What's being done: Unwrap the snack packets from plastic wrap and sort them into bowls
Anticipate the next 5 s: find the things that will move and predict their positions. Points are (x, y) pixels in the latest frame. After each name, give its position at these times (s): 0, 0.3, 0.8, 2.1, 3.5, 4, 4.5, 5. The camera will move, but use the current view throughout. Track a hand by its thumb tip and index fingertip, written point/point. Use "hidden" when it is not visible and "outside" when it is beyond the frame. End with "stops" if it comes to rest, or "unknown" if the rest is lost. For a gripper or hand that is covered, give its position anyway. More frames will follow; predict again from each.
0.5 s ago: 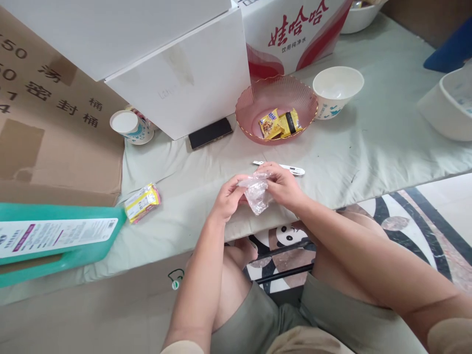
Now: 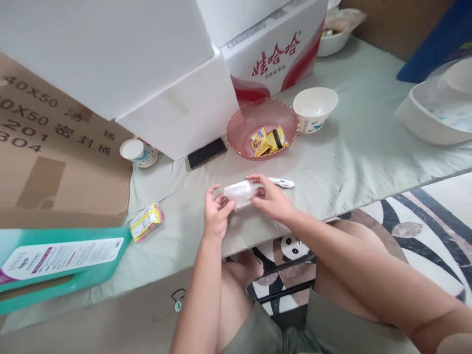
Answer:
clear plastic wrapper: (240, 194) (240, 137) hidden hidden hidden hidden hidden hidden
plastic-wrapped pink and yellow snack pack: (146, 223) (146, 223) hidden (151, 214) (159, 211) (124, 223) (132, 220) (199, 225)
white paper bowl with blue pattern: (137, 151) (137, 151) (137, 151) (137, 151) (137, 169) (178, 194) (187, 195) (173, 188)
left hand: (235, 200)/(221, 189) (238, 141)/(223, 141) (316, 110)/(323, 103) (140, 222)/(152, 213) (150, 214)/(160, 211) (115, 235)/(127, 228) (119, 231)/(125, 221) (191, 232)/(198, 212)
right hand: (252, 200)/(245, 181) (256, 201)/(248, 190) (260, 189)/(254, 181) (243, 199)/(242, 194) (123, 182)/(125, 161) (167, 206)/(182, 179) (192, 212)/(190, 188) (204, 217)/(201, 189)

